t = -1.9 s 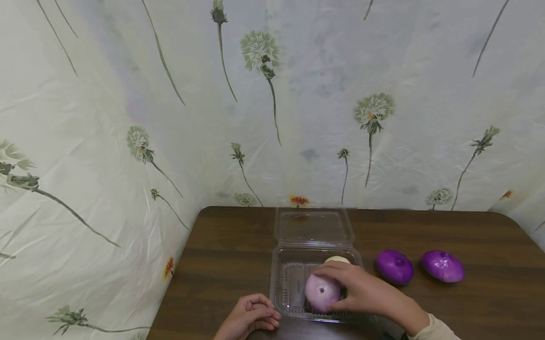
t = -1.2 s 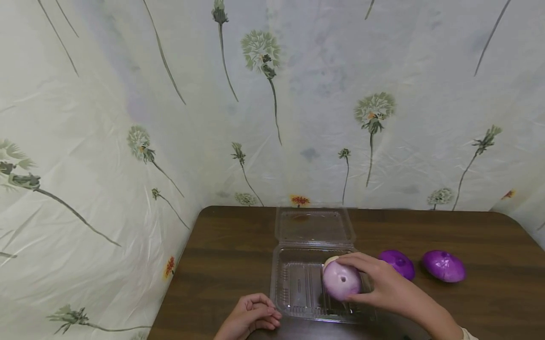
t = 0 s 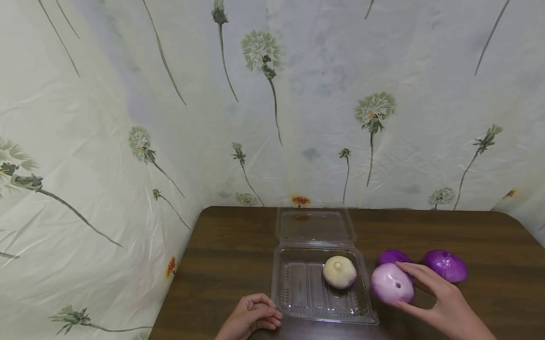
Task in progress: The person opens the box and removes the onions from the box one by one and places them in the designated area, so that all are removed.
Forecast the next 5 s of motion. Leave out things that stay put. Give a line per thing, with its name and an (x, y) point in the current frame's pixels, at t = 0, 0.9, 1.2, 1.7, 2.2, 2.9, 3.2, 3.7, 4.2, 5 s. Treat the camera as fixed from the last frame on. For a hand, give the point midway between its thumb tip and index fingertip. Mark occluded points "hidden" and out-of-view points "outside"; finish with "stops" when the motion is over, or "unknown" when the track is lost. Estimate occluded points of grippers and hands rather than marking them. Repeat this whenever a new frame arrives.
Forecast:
pale lilac onion: (393, 284) (411, 305) stops
right hand: (400, 282) (417, 300) (418, 300) (420, 301) (420, 301) (419, 300) (421, 299) (422, 293) (407, 281) (352, 282)

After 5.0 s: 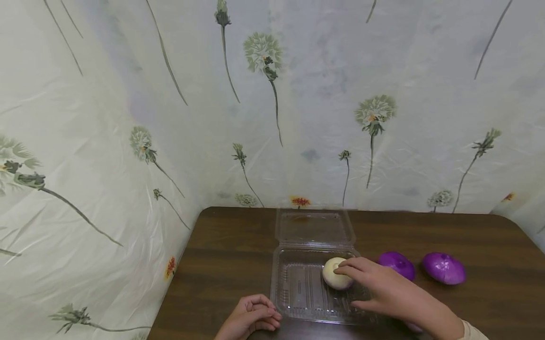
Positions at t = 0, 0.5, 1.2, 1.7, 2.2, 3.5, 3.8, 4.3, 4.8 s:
purple and cream onion: (338, 273) (338, 269) (336, 267) (334, 266) (335, 266) (376, 262) (395, 264) (427, 274) (453, 289)
right hand: (352, 283) (343, 282) (340, 271) (338, 269) (338, 264) (386, 258) (404, 259) (439, 270) (463, 284)

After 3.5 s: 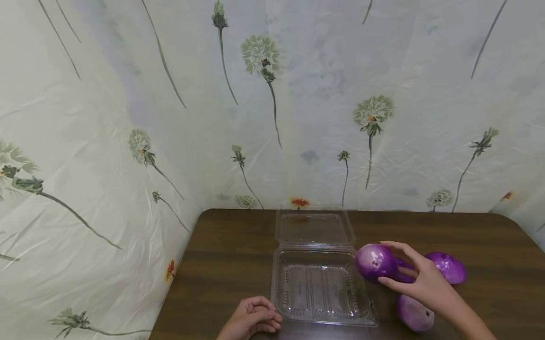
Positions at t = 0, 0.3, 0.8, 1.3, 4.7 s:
purple and cream onion: (376, 263) (394, 264) (427, 273) (453, 288) (453, 302)
left hand: (284, 307) (285, 307) (285, 306) (285, 307) (276, 299)
right hand: (386, 258) (403, 259) (439, 270) (463, 283) (481, 283)

